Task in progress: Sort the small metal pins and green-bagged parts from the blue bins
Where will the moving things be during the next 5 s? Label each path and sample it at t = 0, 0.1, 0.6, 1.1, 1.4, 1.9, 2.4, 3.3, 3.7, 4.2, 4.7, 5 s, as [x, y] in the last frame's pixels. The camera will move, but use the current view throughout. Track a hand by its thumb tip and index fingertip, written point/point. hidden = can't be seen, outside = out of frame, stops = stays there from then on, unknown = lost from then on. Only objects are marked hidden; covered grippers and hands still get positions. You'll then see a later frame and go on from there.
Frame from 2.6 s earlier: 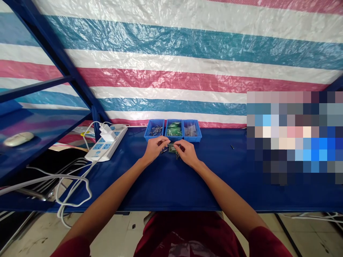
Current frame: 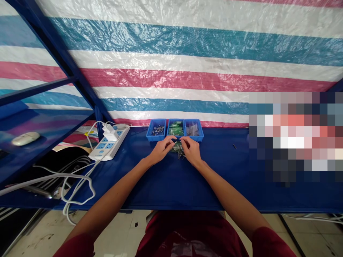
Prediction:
left hand: [175, 144]/[177, 139] [175, 144]/[176, 138] [172, 139]/[173, 136] [173, 140]/[171, 146] [174, 142]/[173, 141] [171, 140]/[173, 135] [170, 139]/[172, 140] [172, 140]/[173, 135] [171, 139]/[173, 135] [174, 143]/[173, 141] [174, 142]/[172, 141] [171, 140]/[170, 139]
right hand: [183, 140]/[178, 140] [181, 141]/[178, 140] [177, 144]/[175, 147] [177, 143]/[175, 143] [178, 142]/[176, 144] [182, 140]/[177, 141] [182, 139]/[178, 141] [182, 140]/[178, 141] [179, 142]/[177, 141] [179, 143]/[176, 145] [178, 143]/[176, 145] [180, 141]/[176, 139]

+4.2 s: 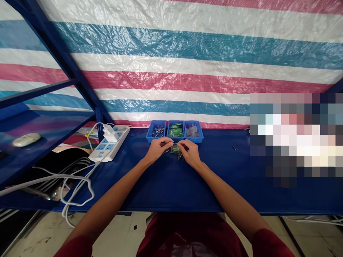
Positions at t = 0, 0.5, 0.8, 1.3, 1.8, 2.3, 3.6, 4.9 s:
left hand: [173, 144]/[173, 143] [174, 144]/[172, 143] [171, 141]/[170, 141] [172, 142]/[174, 142] [172, 142]/[169, 148] [165, 134]/[164, 140] [174, 149]/[176, 149] [173, 144]/[169, 150]
right hand: [179, 144]/[176, 147] [178, 144]/[175, 146] [180, 143]/[176, 140] [182, 142]/[178, 140] [178, 144]/[177, 146] [182, 141]/[178, 143] [182, 141]/[179, 143] [179, 143]/[180, 149]

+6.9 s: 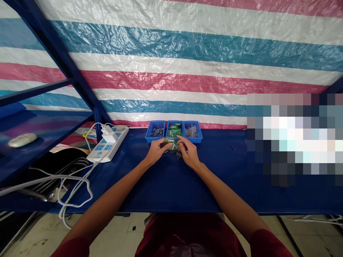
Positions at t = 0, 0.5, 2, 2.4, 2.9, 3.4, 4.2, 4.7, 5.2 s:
small green parts bag: [173, 143] [173, 144] [174, 143] [175, 143] [173, 138] [175, 125] [175, 129] stops
left hand: [172, 144]/[171, 144] [171, 144]/[173, 144] [171, 143]/[171, 143] [170, 143]/[171, 135] [169, 138]/[168, 133] [175, 125]/[177, 121] [172, 138]/[175, 138] [173, 151]/[175, 150] [170, 141]/[172, 141]
right hand: [181, 144]/[175, 137] [179, 144]/[175, 144] [178, 143]/[177, 140] [182, 142]/[177, 138] [183, 141]/[178, 136] [187, 139]/[182, 137] [183, 147]/[181, 145] [182, 145]/[181, 146] [177, 144]/[176, 143]

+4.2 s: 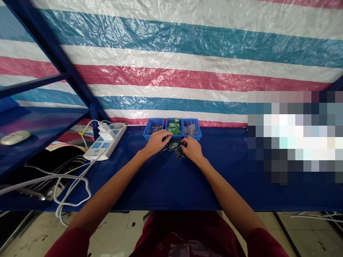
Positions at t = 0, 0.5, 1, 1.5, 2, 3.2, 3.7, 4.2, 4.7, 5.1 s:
small green parts bag: [174, 146] [176, 145] [173, 140] [173, 139] [173, 140] [171, 140] [173, 142] [172, 141] [171, 140] [174, 119]
left hand: [171, 136]/[174, 136] [172, 150]/[174, 148] [168, 139]/[171, 139] [172, 142]/[170, 142] [171, 141]/[173, 140] [172, 142]/[170, 134] [173, 143]/[172, 144] [169, 137]/[172, 143] [173, 143]/[173, 142] [171, 118]/[172, 118]
right hand: [182, 145]/[180, 144] [181, 143]/[180, 144] [176, 142]/[175, 141] [180, 139]/[177, 140] [179, 140]/[177, 141] [179, 143]/[172, 140] [177, 142]/[174, 141] [178, 141]/[174, 141] [176, 143]/[174, 142] [188, 136]/[183, 134]

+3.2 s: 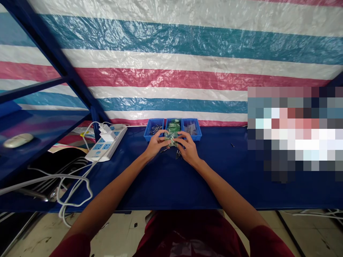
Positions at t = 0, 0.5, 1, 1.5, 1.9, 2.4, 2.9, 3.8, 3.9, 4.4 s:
small green parts bag: [171, 140] [173, 142] [172, 141] [171, 140] [173, 119] [177, 123] [174, 125] stops
pile of metal pins: [178, 153] [178, 153] [178, 153] [178, 153] [178, 153] [178, 153] [181, 152] [177, 148] [176, 147] [174, 148]
left hand: [172, 142]/[170, 134] [173, 143]/[172, 144] [169, 137]/[172, 143] [173, 143]/[173, 142] [171, 118]/[172, 118] [176, 124]/[175, 125] [169, 154]/[168, 146] [167, 149]/[169, 149] [168, 149]/[170, 149] [170, 142]/[173, 141]
right hand: [179, 143]/[172, 140] [178, 142]/[174, 141] [178, 141]/[175, 141] [177, 143]/[174, 142] [188, 136]/[183, 134] [185, 137]/[180, 137] [183, 161]/[186, 148] [177, 151]/[179, 147] [177, 150]/[179, 146] [180, 142]/[177, 140]

